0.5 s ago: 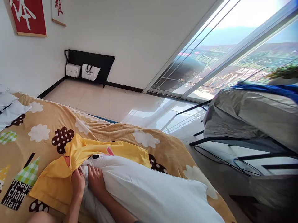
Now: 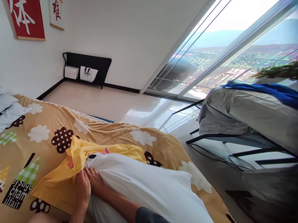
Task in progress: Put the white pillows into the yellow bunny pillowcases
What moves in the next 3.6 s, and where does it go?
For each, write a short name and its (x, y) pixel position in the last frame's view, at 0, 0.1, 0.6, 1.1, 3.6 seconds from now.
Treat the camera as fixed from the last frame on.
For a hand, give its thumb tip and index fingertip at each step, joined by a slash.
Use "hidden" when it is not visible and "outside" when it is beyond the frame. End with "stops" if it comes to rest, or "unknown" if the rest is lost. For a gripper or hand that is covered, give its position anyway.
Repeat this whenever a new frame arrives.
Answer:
white pillow: (147, 189) (145, 188) (140, 186) (119, 190) (62, 151)
yellow bunny pillowcase: (71, 170) (71, 168) (80, 168) (154, 74) outside
left hand: (84, 171)/(86, 164) (86, 171)/(88, 165) (95, 173)/(93, 165) unknown
right hand: (83, 175)/(82, 174) (83, 173)/(82, 171) (95, 161)/(91, 160) (152, 145)/(138, 125) (7, 159)/(4, 160)

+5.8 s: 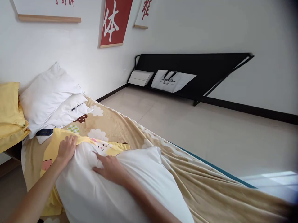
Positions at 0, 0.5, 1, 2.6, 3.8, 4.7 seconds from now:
white pillow: (126, 189) (122, 191) (119, 193) (107, 168) (102, 163) (107, 170)
yellow bunny pillowcase: (56, 158) (55, 160) (52, 162) (48, 165) (46, 172) (48, 168)
left hand: (70, 142)/(74, 141) (79, 165)/(84, 165) (88, 152)/(92, 151) (60, 200)/(62, 202) (74, 198)/(76, 201) (79, 215)/(82, 208)

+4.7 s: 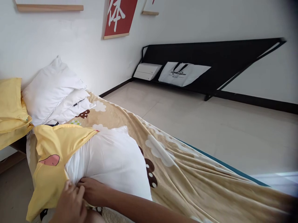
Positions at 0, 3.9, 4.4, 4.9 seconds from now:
white pillow: (109, 164) outside outside outside
left hand: (82, 204)/(85, 199) outside outside unknown
right hand: (80, 196)/(81, 199) outside outside unknown

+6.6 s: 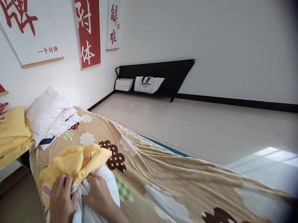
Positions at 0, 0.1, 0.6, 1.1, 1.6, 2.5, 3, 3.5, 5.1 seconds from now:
white pillow: (95, 198) (94, 196) (87, 196) (81, 182) (79, 173) (74, 200) (68, 198) (75, 186) (73, 188)
yellow bunny pillowcase: (72, 164) (71, 162) (73, 157) (71, 153) (67, 147) (63, 164) (73, 160) (84, 155) (84, 159)
left hand: (70, 183)/(73, 181) (66, 182)/(69, 181) (61, 173)/(58, 179) (42, 180)/(42, 179) (54, 168)/(50, 162) (59, 173)/(61, 170) unknown
right hand: (84, 192)/(81, 184) (84, 192)/(83, 179) (70, 214)/(62, 195) (78, 172)/(74, 160) (61, 172)/(59, 163) (85, 193)/(78, 192) (71, 185)/(66, 181) (78, 167)/(76, 165) (62, 185)/(63, 165)

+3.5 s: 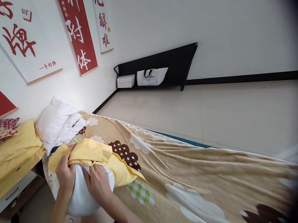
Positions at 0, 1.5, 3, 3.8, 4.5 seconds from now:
white pillow: (86, 189) (85, 191) (124, 186) (148, 205) (178, 210)
yellow bunny pillowcase: (91, 158) (90, 160) (131, 137) (156, 158) (142, 168)
left hand: (67, 159)/(70, 159) (78, 157)/(84, 156) (78, 159)/(75, 159) (110, 166)/(114, 177) (125, 192)/(138, 214)
right hand: (87, 170)/(85, 168) (73, 188)/(73, 169) (169, 171)/(156, 160) (181, 175)/(170, 181) (124, 181)/(114, 168)

